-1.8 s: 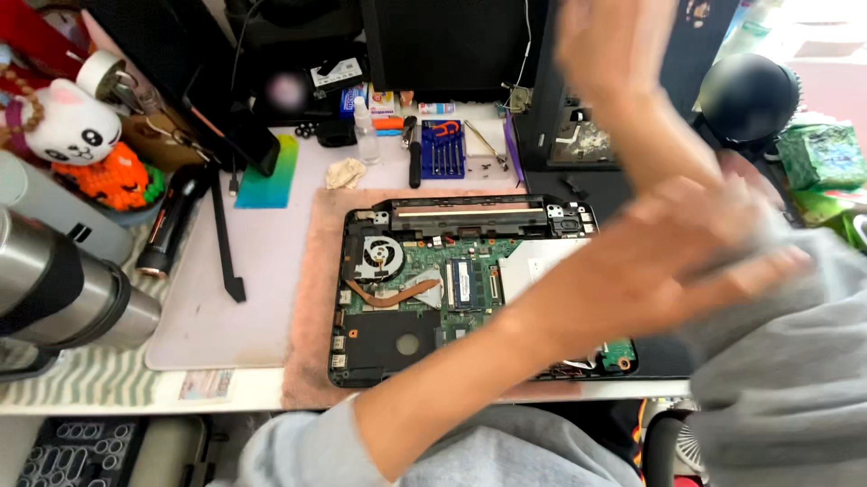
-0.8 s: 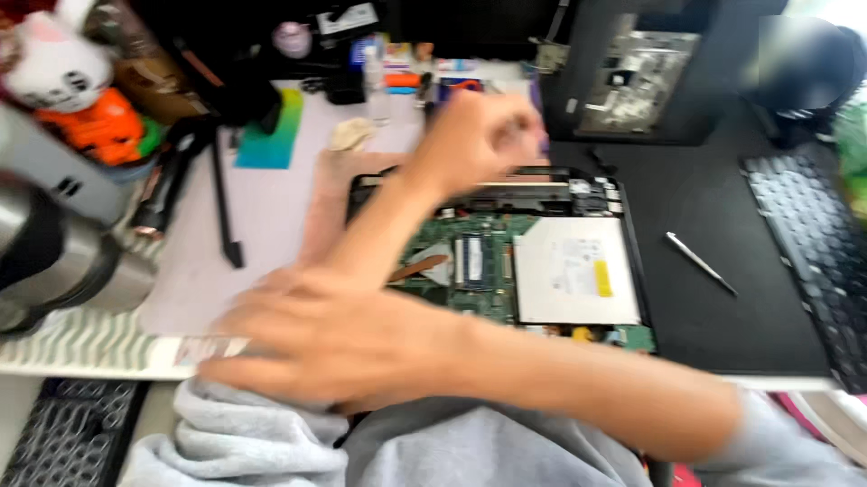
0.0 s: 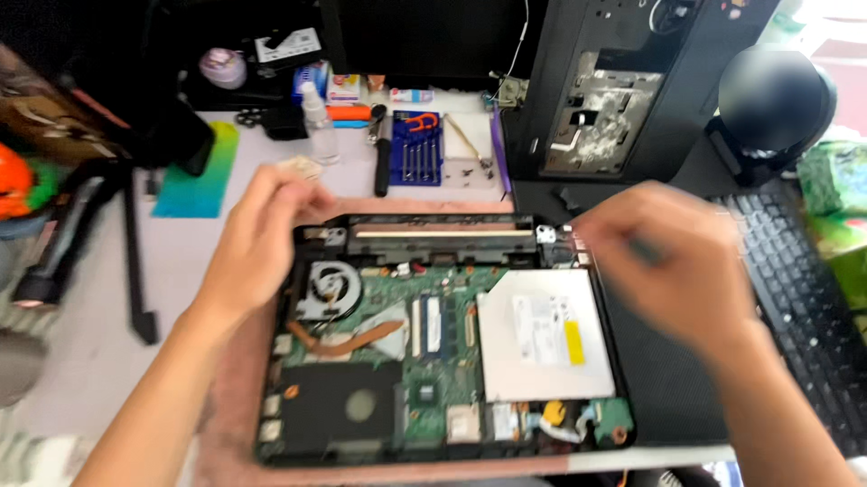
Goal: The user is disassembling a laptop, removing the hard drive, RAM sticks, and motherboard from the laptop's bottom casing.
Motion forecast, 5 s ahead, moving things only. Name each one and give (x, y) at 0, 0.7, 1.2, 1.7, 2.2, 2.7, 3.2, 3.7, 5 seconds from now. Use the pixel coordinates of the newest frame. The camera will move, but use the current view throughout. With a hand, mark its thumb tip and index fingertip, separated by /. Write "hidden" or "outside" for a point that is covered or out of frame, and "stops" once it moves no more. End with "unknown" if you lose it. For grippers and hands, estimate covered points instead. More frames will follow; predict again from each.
silver optical drive with yellow label: (545, 335) (545, 335) (545, 335) (545, 335) (545, 335) (543, 366) (554, 332) (571, 342) (633, 350)
thin silver precision screwdriver: (660, 269) (633, 173) (645, 186) hidden hidden hidden (509, 336) (534, 323) (672, 258)
left hand: (300, 186)/(326, 200) (292, 226)/(302, 217) (286, 211)/(306, 215) (296, 194)/(324, 199) (307, 198)/(332, 202) (348, 224)/(340, 204) (349, 230)/(343, 208) (350, 229)/(345, 208) (341, 231)/(339, 213)
right hand: (574, 245)/(579, 250) (642, 200)/(643, 197) (672, 168)/(666, 155) (676, 211)/(650, 194) (647, 196)/(622, 200) (514, 342)/(498, 336) (478, 362)/(489, 345) (503, 348)/(515, 331) (661, 291)/(656, 289)

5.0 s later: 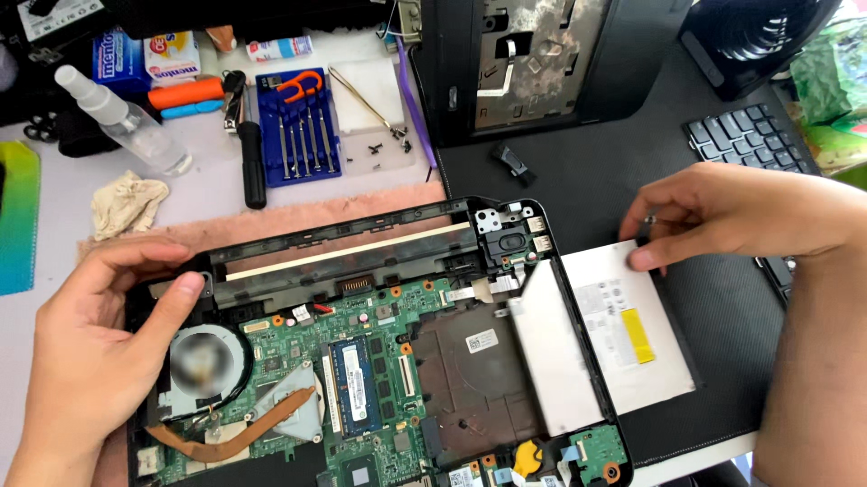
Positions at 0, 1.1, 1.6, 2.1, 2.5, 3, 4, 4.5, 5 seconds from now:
silver optical drive with yellow label: (610, 334) (632, 309) (698, 234) (756, 156) (731, 168) (731, 168) (731, 168) (731, 168) hidden
thin silver precision screwdriver: (646, 227) hidden hidden hidden hidden (506, 195) (555, 143) (579, 161) (542, 203)
left hand: (190, 280)/(179, 255) (194, 268)/(185, 248) (192, 278)/(188, 254) (195, 276)/(195, 254) (163, 265)/(184, 254) (106, 260)/(161, 236) (131, 260)/(167, 240) (130, 258)/(165, 242) (135, 263)/(172, 253)
right hand: (635, 264)/(629, 257) (701, 385)/(605, 272) (739, 320)/(681, 187) (713, 190)/(792, 125) (719, 160)/(752, 92) (503, 176)/(489, 175) (566, 138)/(606, 165) (560, 179)/(574, 162) (518, 220)/(509, 204)

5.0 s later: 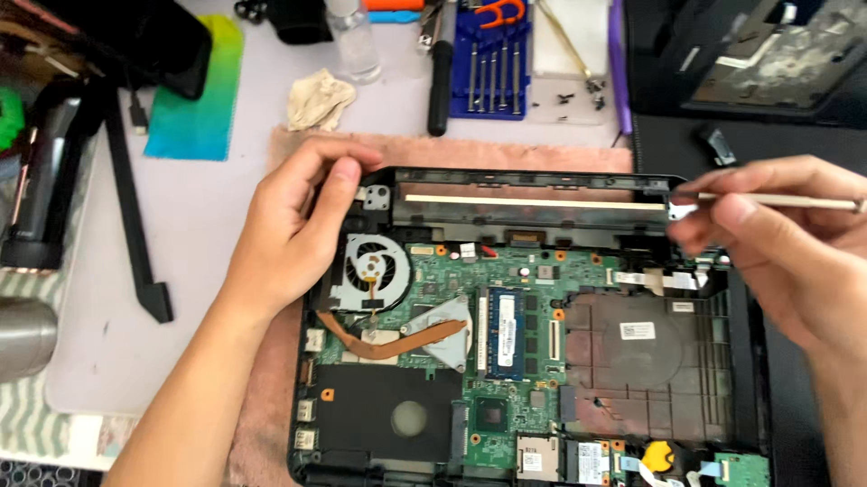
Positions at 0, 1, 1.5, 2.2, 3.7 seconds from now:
thin silver precision screwdriver: (772, 200) (629, 214) (627, 214) (615, 225) (582, 224)
left hand: (352, 164)/(375, 161) (435, 233)/(448, 216) (485, 269)/(494, 253) (442, 247)/(469, 255) (445, 253)/(447, 237)
right hand: (729, 212)/(725, 191) (642, 234)/(644, 220) (640, 235)/(639, 221) (630, 241)/(623, 234) (603, 240)/(598, 229)

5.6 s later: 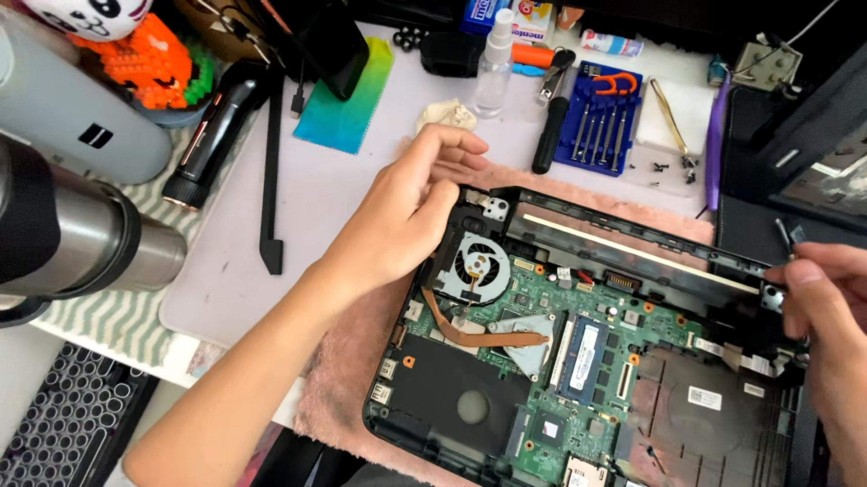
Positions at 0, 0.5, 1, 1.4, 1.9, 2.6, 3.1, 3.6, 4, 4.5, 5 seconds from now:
thin silver precision screwdriver: (788, 243) (792, 245) (796, 246) outside outside (804, 295) (784, 314) (777, 303) (756, 300) (763, 306) (801, 308)
left hand: (441, 182)/(480, 154) (460, 165)/(493, 160) (473, 162)/(493, 169) (474, 159)/(488, 164) (493, 173)/(494, 173) (493, 176)/(492, 178) (492, 177)/(491, 181) (494, 177)/(494, 179) (491, 177)/(493, 180) (493, 171)/(495, 172) (650, 351)/(643, 335)

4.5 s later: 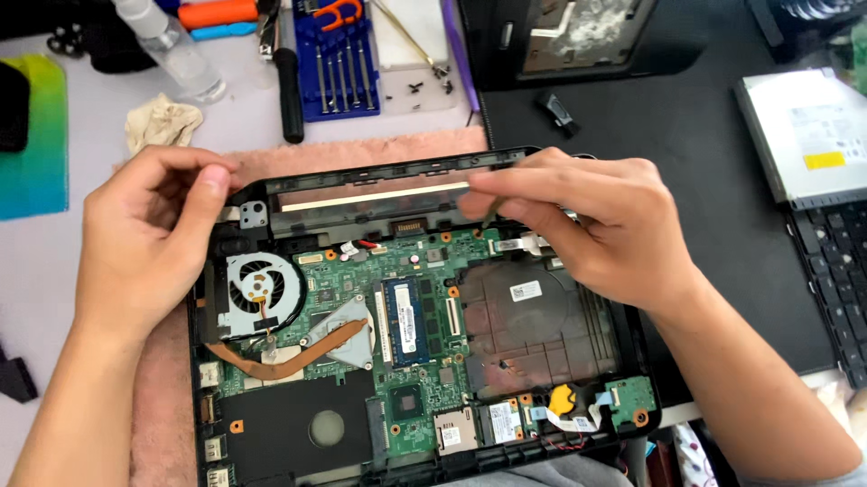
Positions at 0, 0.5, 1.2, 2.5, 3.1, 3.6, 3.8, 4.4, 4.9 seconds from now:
thin silver precision screwdriver: (493, 211) (518, 200) (617, 135) (634, 164) (594, 199) (571, 234) (587, 224) (570, 231) (570, 234)
left hand: (220, 172)/(228, 171) (418, 302)/(416, 286) (499, 250)/(503, 236) (489, 235)/(467, 240) (495, 281)/(484, 267) (502, 279)/(494, 280) (504, 281)/(495, 280) (497, 287)/(491, 278) (498, 287)/(487, 286)
right hand: (500, 204)/(475, 180) (526, 200)/(482, 186) (609, 150)/(608, 63) (627, 174)/(565, 212) (540, 246)/(543, 244) (543, 254)/(531, 254) (555, 242)/(554, 245) (548, 247)/(542, 256) (547, 251)/(544, 254)

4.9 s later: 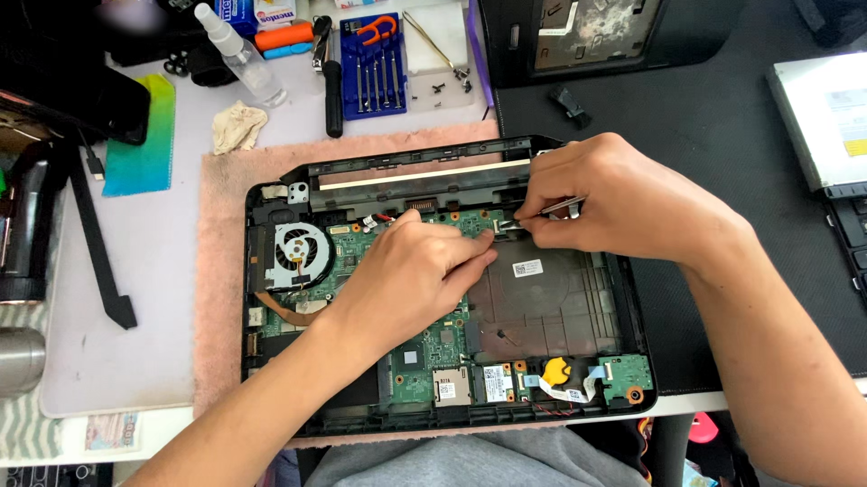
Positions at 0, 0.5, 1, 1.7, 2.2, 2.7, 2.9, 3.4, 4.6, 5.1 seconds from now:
thin silver precision screwdriver: (555, 207) (544, 208) (553, 211) (531, 229) (572, 182) (592, 163) (594, 156) (602, 138) (563, 203) (578, 193)
left hand: (489, 256)/(483, 257) (492, 255)/(471, 271) (490, 251)/(482, 249) (489, 255)/(475, 220) (480, 223)/(481, 206) (468, 191)/(472, 216) (469, 186)/(467, 217) (420, 77)/(421, 82) (465, 249)/(465, 220) (460, 365)/(461, 333)
right hand: (534, 224)/(531, 225) (515, 221)/(513, 226) (534, 222)/(530, 231) (495, 242)/(495, 247) (550, 195)/(541, 198) (566, 172)/(556, 174) (569, 167)/(559, 168) (566, 147)/(560, 137) (529, 215)/(522, 213) (544, 194)/(531, 187)

